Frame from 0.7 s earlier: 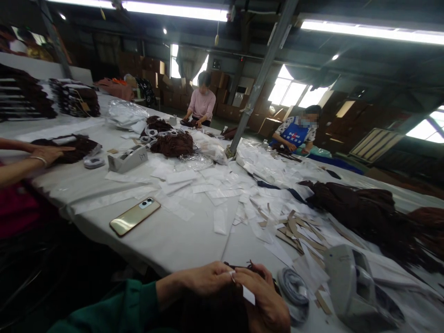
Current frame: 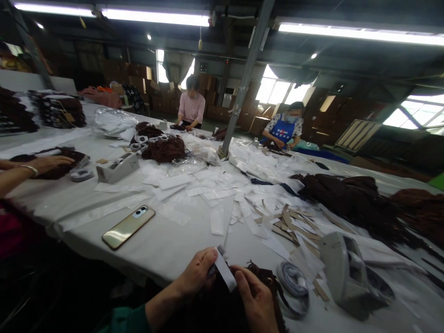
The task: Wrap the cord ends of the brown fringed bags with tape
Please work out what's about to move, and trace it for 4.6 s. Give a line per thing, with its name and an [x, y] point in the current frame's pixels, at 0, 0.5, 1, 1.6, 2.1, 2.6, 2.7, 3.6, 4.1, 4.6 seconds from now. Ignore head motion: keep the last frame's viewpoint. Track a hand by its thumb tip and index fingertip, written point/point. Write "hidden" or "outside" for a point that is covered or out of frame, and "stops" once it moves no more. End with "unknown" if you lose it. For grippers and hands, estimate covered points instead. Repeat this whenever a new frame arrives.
roll of grey-white tape: [218, 262] [224, 262] [216, 251] [229, 260] [223, 257] [225, 260] [225, 259] [228, 262] [227, 260] [233, 268]
left hand: [218, 247]/[218, 265] [223, 264]/[222, 271] [217, 254]/[214, 257] [229, 265]/[224, 268] [220, 259]/[217, 261] [225, 263]/[219, 259] [225, 263]/[221, 258] [228, 262]/[226, 260] [225, 257]/[223, 257] [232, 268]/[230, 264]
right hand: [234, 272]/[229, 267] [225, 268]/[220, 267] [234, 269]/[229, 261] [231, 266]/[234, 256] [231, 267]/[232, 259] [225, 272]/[219, 265] [223, 272]/[218, 266] [221, 277]/[220, 275] [220, 277]/[220, 261] [223, 282]/[220, 266]

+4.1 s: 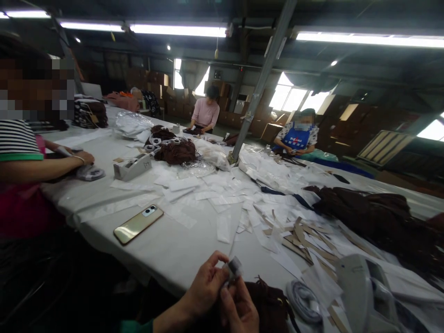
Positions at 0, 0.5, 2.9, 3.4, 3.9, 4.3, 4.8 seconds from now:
roll of grey-white tape: [233, 269] [239, 279] hidden hidden hidden [239, 286] [239, 288]
small piece of clear adhesive tape: hidden hidden hidden outside outside [245, 296] [242, 296]
left hand: [231, 266]/[229, 266] [238, 279]/[236, 274] unknown

